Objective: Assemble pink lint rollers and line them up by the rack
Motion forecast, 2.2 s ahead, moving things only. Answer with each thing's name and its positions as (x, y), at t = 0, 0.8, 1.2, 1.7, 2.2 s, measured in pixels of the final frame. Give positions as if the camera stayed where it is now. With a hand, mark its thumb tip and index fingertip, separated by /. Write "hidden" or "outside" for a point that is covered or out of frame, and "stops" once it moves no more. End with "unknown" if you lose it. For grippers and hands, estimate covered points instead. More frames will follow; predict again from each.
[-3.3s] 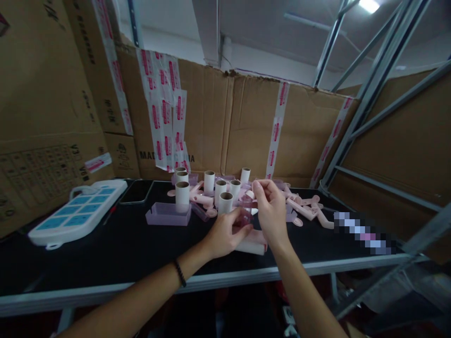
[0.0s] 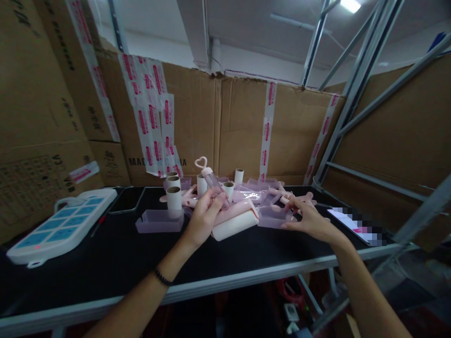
pink lint roller with purple handle: (231, 218) (240, 218) (235, 224) (233, 226) (233, 232)
pink heart-shaped handle cap: (203, 165) (241, 171) (238, 184) (235, 182) (240, 191)
translucent purple roller cover: (276, 218) (237, 242) stops
left hand: (224, 193)/(227, 198) (245, 205)/(242, 205) (232, 216)/(232, 206) (222, 229)/(224, 222) (225, 243)/(230, 230)
right hand: (281, 226)/(285, 212) (257, 226)/(254, 208) (253, 228)/(250, 219) (254, 229)/(250, 223) (247, 253)/(242, 221)

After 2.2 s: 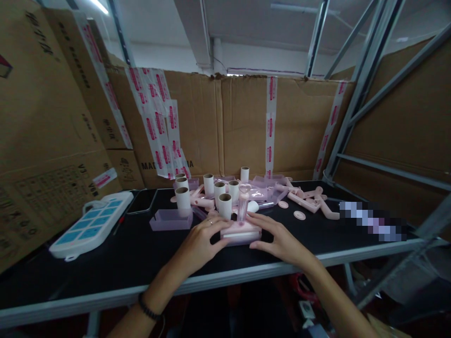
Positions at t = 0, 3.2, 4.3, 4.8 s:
pink lint roller with purple handle: (240, 228) (299, 179) stops
pink heart-shaped handle cap: (245, 189) (307, 157) stops
translucent purple roller cover: (241, 238) (298, 184) stops
white adhesive paper roll: (225, 207) (225, 207) (222, 189) (224, 198)
round pink end cap: (300, 215) (300, 215) (270, 204) (229, 192)
left hand: (230, 238)/(234, 226) (220, 229)/(225, 217) (231, 194)/(225, 182) (234, 207)/(228, 190)
right hand: (252, 247)/(246, 218) (330, 164)/(326, 166) (274, 202)/(272, 200) (233, 186)/(231, 188)

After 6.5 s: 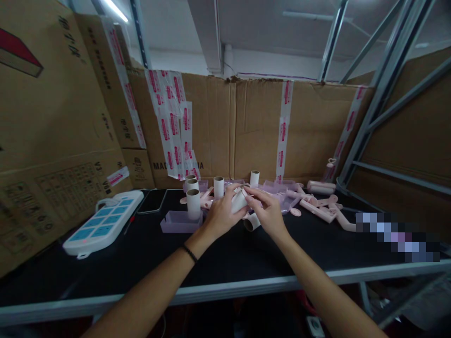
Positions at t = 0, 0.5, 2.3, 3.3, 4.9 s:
white adhesive paper roll: (239, 201) (240, 203) (225, 196) (234, 196) (228, 194)
round pink end cap: (295, 212) (295, 212) (295, 213) (250, 209) (236, 211)
left hand: (247, 207)/(242, 186) (247, 211)/(245, 195) (221, 182)/(220, 184) (231, 187)/(220, 184) (229, 188)/(222, 177)
right hand: (248, 198)/(244, 189) (249, 199)/(245, 190) (293, 210)/(297, 213) (242, 214)/(249, 206) (239, 206)/(233, 206)

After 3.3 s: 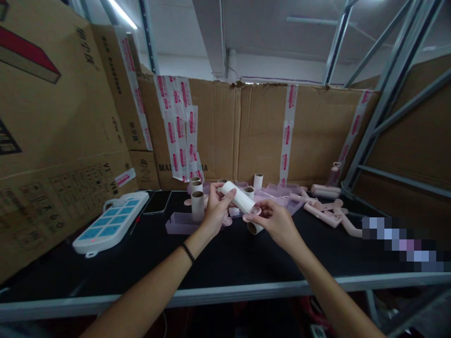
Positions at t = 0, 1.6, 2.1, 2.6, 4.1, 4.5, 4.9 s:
white adhesive paper roll: (238, 198) (233, 196) (224, 200) (224, 202) (231, 204) stops
round pink end cap: (254, 211) (240, 213) hidden hidden hidden hidden hidden
pink roller frame: (323, 216) (323, 216) (318, 215) (315, 214) (243, 206) stops
left hand: (236, 189)/(224, 186) (233, 190)/(226, 179) (221, 190)/(222, 185) (220, 191)/(223, 185) (227, 194)/(225, 190) stops
right hand: (246, 216)/(253, 209) (244, 209)/(237, 208) (282, 206)/(280, 208) (307, 209)/(310, 211) (240, 190)/(237, 198) (239, 187)/(233, 191) (239, 185)/(234, 190)

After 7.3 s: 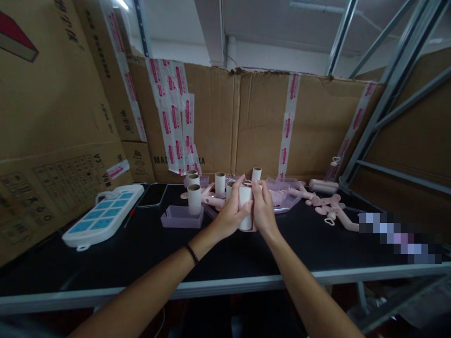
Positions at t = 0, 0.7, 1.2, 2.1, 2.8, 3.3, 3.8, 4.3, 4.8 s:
white adhesive paper roll: (245, 207) (226, 195) (223, 193) (230, 204) (239, 211) stops
pink roller frame: (254, 207) (235, 192) (232, 191) (241, 202) (249, 211) stops
translucent purple handle: hidden hidden hidden (285, 216) (305, 209) (276, 218) (275, 219) (275, 218) (273, 216)
left hand: (253, 202)/(247, 177) (227, 183)/(226, 175) (220, 176)/(230, 181) (236, 190)/(233, 186) (246, 199)/(243, 193) (250, 203)/(246, 194) stops
right hand: (256, 183)/(250, 190) (239, 195)/(235, 177) (253, 192)/(247, 179) (283, 222)/(286, 218) (305, 208)/(302, 205) (286, 220)/(285, 215) (285, 220)/(285, 217) (282, 221)/(285, 220) (282, 214)/(280, 214)

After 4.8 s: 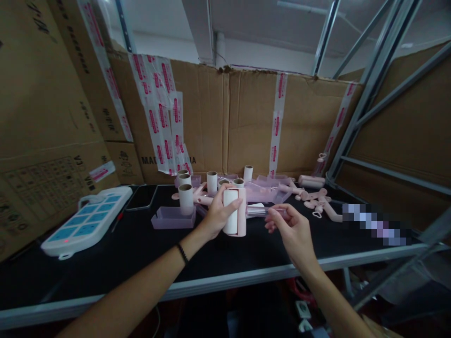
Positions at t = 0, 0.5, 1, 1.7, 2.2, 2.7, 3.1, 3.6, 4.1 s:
white adhesive paper roll: (230, 212) (228, 210) (227, 210) (245, 235) (242, 232) stops
pink roller frame: (242, 212) (240, 210) (238, 210) (251, 225) stops
translucent purple handle: (263, 212) (259, 209) (257, 209) (244, 198) (242, 198) stops
pink heart-shaped handle cap: (317, 212) (317, 212) (317, 212) (317, 212) (317, 211) (299, 199) (269, 178) (244, 179) (241, 184)
left hand: (243, 200)/(236, 191) (242, 197)/(234, 190) (240, 198)/(233, 189) (254, 214)/(252, 213) (251, 213)/(246, 214) (249, 215)/(244, 215) (250, 213)/(244, 214) (250, 211)/(243, 216) (249, 209)/(242, 215)
right hand: (271, 210)/(270, 211) (268, 209)/(267, 209) (266, 204)/(266, 211) (239, 187)/(248, 194) (314, 206)/(317, 205) unknown

